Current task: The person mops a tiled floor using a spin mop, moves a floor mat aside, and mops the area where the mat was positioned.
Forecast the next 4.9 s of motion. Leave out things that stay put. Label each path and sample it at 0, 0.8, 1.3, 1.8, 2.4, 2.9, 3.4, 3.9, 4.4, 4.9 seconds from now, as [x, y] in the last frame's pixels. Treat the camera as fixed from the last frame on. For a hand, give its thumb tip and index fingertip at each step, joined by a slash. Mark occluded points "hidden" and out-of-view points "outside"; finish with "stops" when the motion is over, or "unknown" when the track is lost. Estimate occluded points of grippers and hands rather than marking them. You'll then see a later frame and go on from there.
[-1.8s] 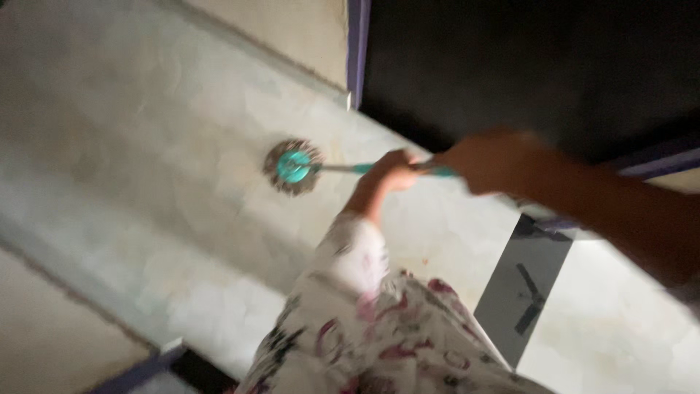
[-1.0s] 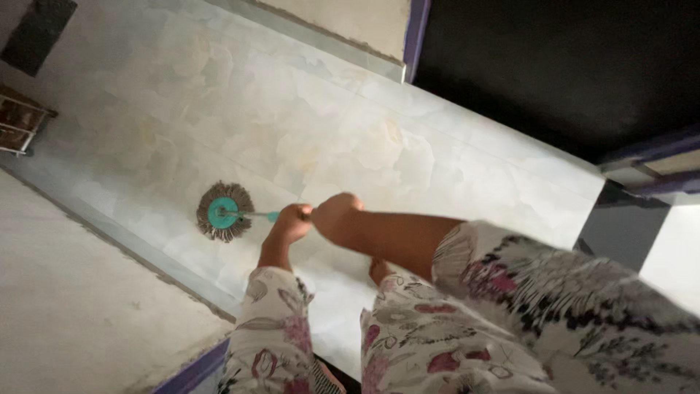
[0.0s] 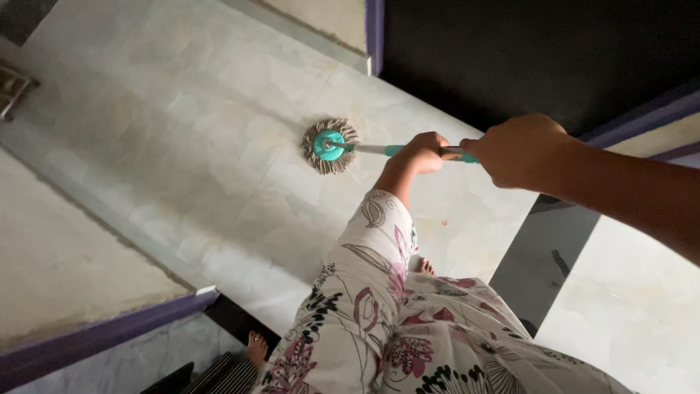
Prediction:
teal spin mop: [329, 146] [181, 153] [146, 206] [221, 263] [258, 274] [223, 237] [333, 274] [365, 279] [286, 180] [369, 211]
left hand: [450, 157]/[441, 161] [268, 168]/[268, 164] [235, 223]/[239, 220] [306, 252]/[310, 252] [327, 269]/[328, 272] [278, 276]/[268, 279] [407, 297]/[410, 292] [450, 293]/[441, 282] [345, 223]/[343, 220] [452, 265]/[449, 263]
right hand: [504, 168]/[468, 146] [275, 175]/[274, 171] [251, 232]/[226, 218] [351, 248]/[311, 253] [351, 273]/[345, 277] [282, 296]/[276, 284] [456, 326]/[440, 309] [477, 298]/[475, 306] [354, 227]/[356, 232] [503, 277]/[502, 274]

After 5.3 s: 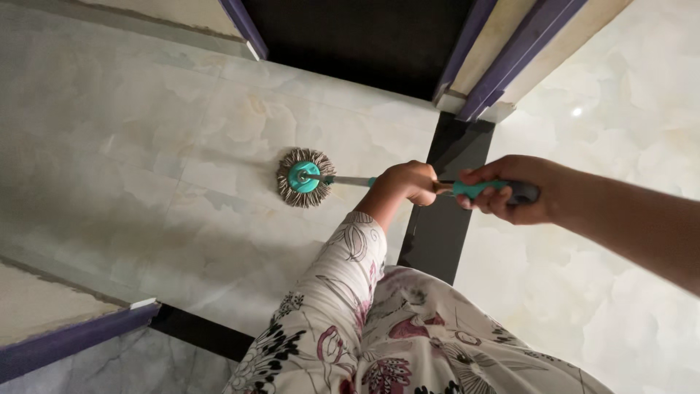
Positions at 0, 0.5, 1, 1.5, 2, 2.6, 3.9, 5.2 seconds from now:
teal spin mop: [304, 177] [243, 105] [233, 34] [349, 86] [332, 54] [308, 2] [501, 87] [397, 103]
left hand: [419, 196]/[417, 201] [346, 166]/[342, 164] [307, 113]/[306, 113] [445, 156]/[444, 160] [404, 112]/[401, 113] [369, 81]/[367, 79] [566, 148]/[558, 152] [482, 173]/[480, 177]
right hand: [474, 178]/[463, 183] [368, 146]/[365, 147] [321, 86]/[322, 87] [506, 139]/[499, 152] [437, 84]/[430, 99] [396, 47]/[384, 56] [658, 165]/[655, 158] [562, 192]/[557, 176]

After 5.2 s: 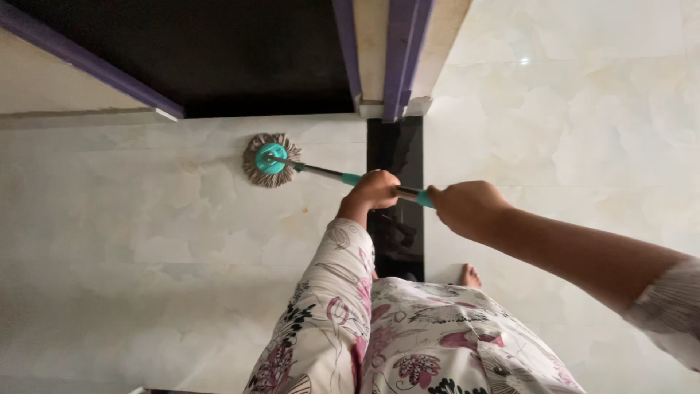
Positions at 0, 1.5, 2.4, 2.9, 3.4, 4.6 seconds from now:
teal spin mop: [271, 159] [218, 201] [323, 214] [324, 213] [366, 233] [347, 224]
left hand: [389, 195]/[389, 198] [318, 201]/[310, 199] [424, 212]/[422, 215] [437, 219]/[437, 218] [451, 207]/[447, 201] [428, 237]/[427, 236]
right hand: [445, 213]/[441, 196] [363, 202]/[353, 197] [499, 223]/[499, 212] [536, 227]/[511, 202] [506, 194]/[493, 205] [485, 228]/[485, 225]

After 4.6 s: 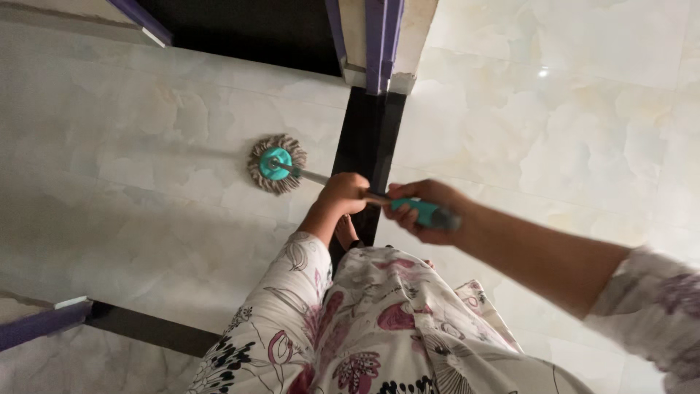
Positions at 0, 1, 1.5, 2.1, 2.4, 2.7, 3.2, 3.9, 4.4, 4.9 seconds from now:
teal spin mop: [276, 164] [363, 153] [338, 154] [212, 152] [270, 168] [367, 206] [252, 179] [224, 173] [344, 184] [196, 177]
left hand: [360, 200]/[360, 199] [457, 195]/[456, 199] [418, 166]/[415, 168] [296, 179]/[293, 177] [372, 197]/[369, 195] [482, 207]/[479, 204] [352, 197]/[353, 195] [349, 202]/[348, 200] [456, 196]/[455, 197] [296, 193]/[299, 188]
right hand: [395, 191]/[396, 187] [557, 223]/[544, 210] [486, 203]/[482, 184] [321, 200]/[326, 193] [433, 220]/[422, 200] [646, 238]/[583, 208] [417, 214]/[407, 205] [400, 224]/[383, 198] [588, 244]/[552, 218] [331, 213]/[322, 190]

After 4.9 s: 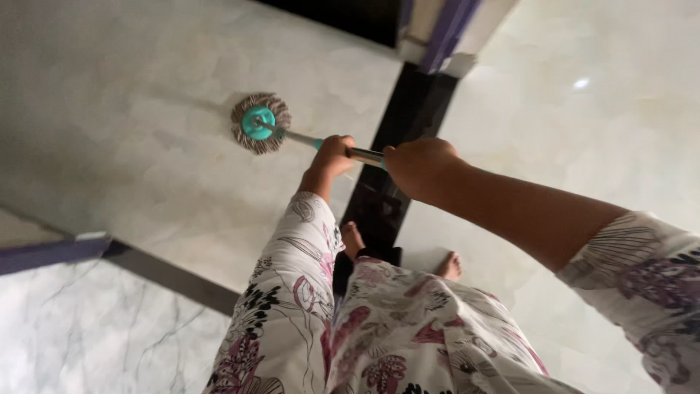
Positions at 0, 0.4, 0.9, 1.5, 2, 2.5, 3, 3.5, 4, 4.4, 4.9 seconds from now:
teal spin mop: [259, 123] [133, 134] [94, 200] [136, 263] [260, 337] [321, 346] [211, 319] [250, 304] [418, 331] [307, 289] [204, 226]
left hand: [347, 159]/[350, 154] [218, 169]/[209, 162] [181, 233]/[170, 235] [231, 264]/[226, 264] [339, 295]/[338, 290] [394, 287]/[392, 278] [289, 299]/[290, 298] [347, 296]/[347, 290] [520, 292]/[513, 284] [400, 280]/[396, 277] [252, 253]/[263, 249]
right hand: [408, 180]/[399, 155] [221, 173]/[224, 171] [188, 257]/[177, 238] [260, 276]/[247, 263] [385, 310]/[379, 284] [466, 286]/[461, 282] [311, 316]/[310, 316] [389, 306]/[368, 296] [651, 298]/[610, 292] [451, 289]/[438, 285] [278, 248]/[274, 253]

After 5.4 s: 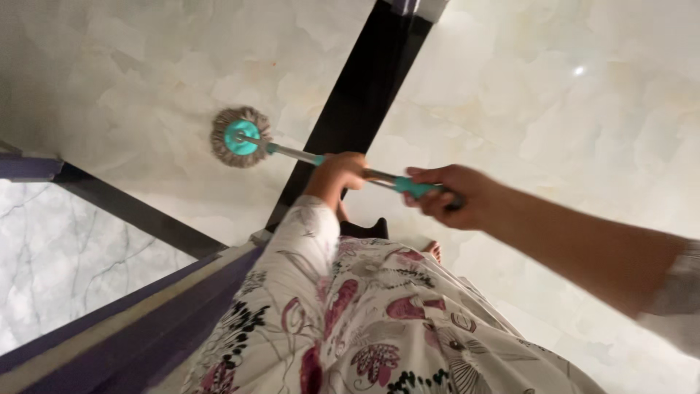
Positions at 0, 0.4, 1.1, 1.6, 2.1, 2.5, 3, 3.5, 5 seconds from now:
teal spin mop: [242, 137] [311, 151] [182, 25] [334, 50] [393, 59] outside outside [495, 33] outside
left hand: [359, 184]/[360, 184] [421, 166]/[422, 163] [272, 106]/[275, 106] [407, 126]/[407, 127] [471, 113]/[473, 113] [384, 70]/[383, 66] [455, 75]/[458, 76] [566, 96]/[564, 94] [497, 63]/[495, 64]
right hand: [417, 177]/[407, 173] [504, 147]/[485, 153] [302, 79]/[297, 81] [486, 123]/[478, 125] [558, 93]/[547, 101] [439, 44]/[434, 45] [546, 63]/[537, 61] outside [595, 56]/[582, 54]

